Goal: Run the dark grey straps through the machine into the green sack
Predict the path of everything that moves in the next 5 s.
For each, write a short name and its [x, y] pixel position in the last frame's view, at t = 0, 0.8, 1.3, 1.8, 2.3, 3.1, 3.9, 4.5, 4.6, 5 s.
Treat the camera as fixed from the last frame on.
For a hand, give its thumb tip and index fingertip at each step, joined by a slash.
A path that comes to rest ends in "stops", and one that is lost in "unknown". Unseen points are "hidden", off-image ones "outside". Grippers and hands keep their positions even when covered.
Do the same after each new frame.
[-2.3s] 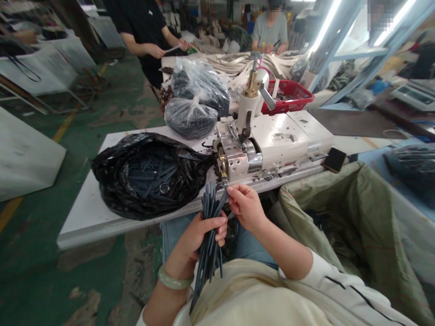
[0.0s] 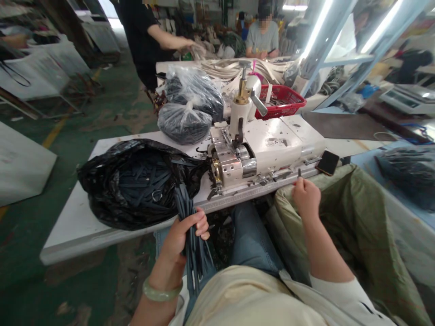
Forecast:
bundle of dark grey straps: [190, 235] [211, 251] [201, 247] [195, 239] [184, 241] [190, 234] [196, 233] [190, 232] [188, 232] [186, 234]
dark grey strap: hidden [214, 215] [229, 203] [224, 212] [215, 230] [223, 225] [224, 233] [240, 164] [240, 165] [263, 166]
left hand: [205, 214]/[201, 217] [228, 230]/[224, 232] [214, 220]/[214, 222] [204, 214]/[200, 216] [194, 219]/[192, 219] [204, 212]/[200, 214] [211, 215]/[207, 214] [204, 211]/[201, 212] [201, 211]/[199, 212] [196, 211]/[194, 212]
right hand: [296, 179]/[293, 185] [221, 202]/[221, 212] [246, 190]/[245, 191] [245, 215]/[243, 211] [238, 242]/[227, 236] [228, 221]/[219, 231] [226, 223]/[222, 235] [238, 160]/[238, 169] [237, 158]/[238, 167] [265, 162]/[261, 171]

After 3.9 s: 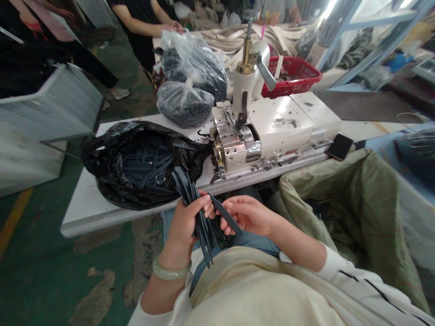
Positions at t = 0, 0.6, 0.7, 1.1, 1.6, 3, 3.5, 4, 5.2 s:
bundle of dark grey straps: [197, 214] [191, 212] [189, 212] [187, 214] [210, 206] [184, 218] [186, 211] [188, 205] [180, 223]
dark grey strap: [225, 215] [243, 146] [243, 147] [268, 149] hidden hidden hidden hidden hidden
left hand: [212, 197]/[208, 196] [204, 193]/[202, 194] [202, 193]/[200, 194] [197, 192]/[195, 194] [226, 207]/[225, 205] [192, 196]/[191, 196] unknown
right hand: [227, 204]/[223, 217] [241, 142]/[240, 152] [240, 140]/[241, 149] [270, 144]/[266, 154] [260, 185]/[253, 174] [211, 209]/[212, 205] unknown

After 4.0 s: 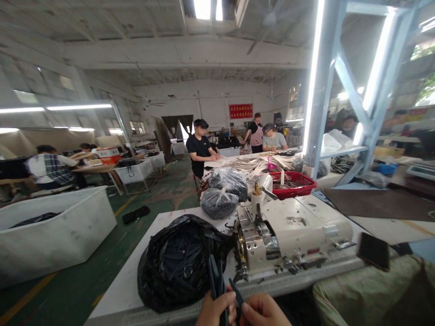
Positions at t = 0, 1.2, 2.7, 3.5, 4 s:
bundle of dark grey straps: [219, 297] [213, 314] [213, 310] [224, 322] [220, 313]
dark grey strap: [237, 295] [234, 290] [377, 290] hidden hidden
left hand: [235, 290]/[232, 297] [227, 286]/[222, 298] [225, 280]/[223, 281] [239, 298]/[235, 301] [236, 290]/[230, 290]
right hand: [241, 303]/outside [239, 289]/[231, 303] [379, 297]/[380, 312] [241, 250]/[237, 257] [244, 255]/[239, 257]

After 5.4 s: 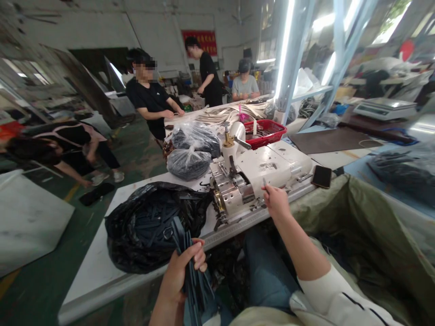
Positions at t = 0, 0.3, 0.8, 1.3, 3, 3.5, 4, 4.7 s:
bundle of dark grey straps: [190, 270] [202, 265] [202, 283] [197, 268] [213, 277] [200, 298] [206, 281] [206, 280]
dark grey strap: hidden hidden [216, 223] [220, 237] hidden hidden hidden hidden
dark grey strap: hidden hidden hidden hidden hidden [221, 223] [220, 227] [238, 196]
left hand: [203, 242]/[204, 243] [217, 247]/[219, 247] [220, 258]/[222, 260] [208, 237]/[206, 243] [229, 251]/[225, 256] [217, 261]/[219, 264] [217, 244]/[213, 253] [217, 245]/[218, 247]

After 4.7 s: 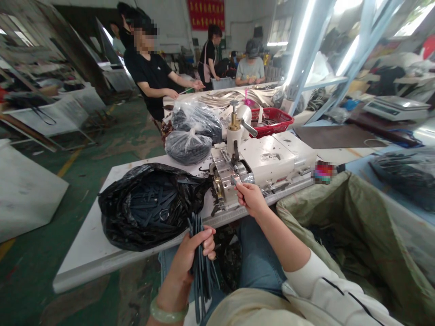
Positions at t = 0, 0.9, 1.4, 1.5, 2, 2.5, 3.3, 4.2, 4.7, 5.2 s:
bundle of dark grey straps: [200, 263] [209, 254] [204, 265] [211, 264] [205, 251] [204, 246] [207, 267] [210, 260] [203, 264] [202, 263]
dark grey strap: [239, 184] [274, 193] hidden hidden hidden hidden hidden hidden hidden hidden
dark grey strap: hidden hidden hidden hidden [209, 227] [220, 229] [221, 220] [223, 221] [238, 180] [316, 198]
left hand: [214, 230]/[214, 232] [222, 227]/[221, 230] [220, 233]/[219, 235] [226, 236]/[226, 238] [219, 254]/[222, 257] [218, 240]/[214, 235] [222, 237]/[219, 238] [224, 234]/[221, 235] [216, 231]/[217, 231] [215, 232]/[217, 232]
right hand: [234, 183]/[235, 190] [274, 198]/[266, 192] [316, 213]/[331, 207] [297, 212]/[299, 208] [206, 210]/[207, 221] [217, 209]/[218, 215] [221, 215]/[215, 216] [219, 210]/[217, 219] [237, 176]/[239, 182] [326, 189]/[311, 194]

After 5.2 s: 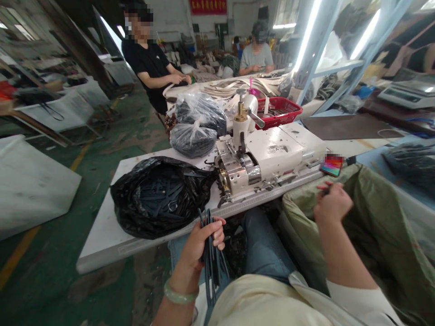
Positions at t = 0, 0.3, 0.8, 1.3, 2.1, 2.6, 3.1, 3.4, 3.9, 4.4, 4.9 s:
bundle of dark grey straps: [211, 252] [225, 250] [216, 262] [214, 246] [209, 246] [211, 242] [210, 241] [210, 242] [228, 252] [217, 249] [219, 252]
dark grey strap: hidden hidden [231, 194] [231, 203] [231, 225] [234, 202] [245, 173] [259, 166] hidden hidden hidden
left hand: [223, 223]/[224, 223] [242, 228]/[243, 229] [231, 228]/[231, 230] [219, 214]/[215, 218] [216, 214]/[215, 218] [217, 213]/[215, 217] [216, 211]/[214, 214] [216, 211]/[214, 215] [241, 221]/[239, 226] [209, 213]/[206, 218] [210, 215]/[206, 221]
right hand: [335, 181]/[320, 186] [294, 200]/[287, 200] [243, 181]/[238, 182] [243, 196]/[239, 195] [245, 216]/[236, 210] [235, 199]/[235, 208] [244, 169]/[246, 177] [263, 164]/[261, 172] [274, 197]/[268, 200] [230, 235]/[227, 235] [229, 245]/[216, 239]

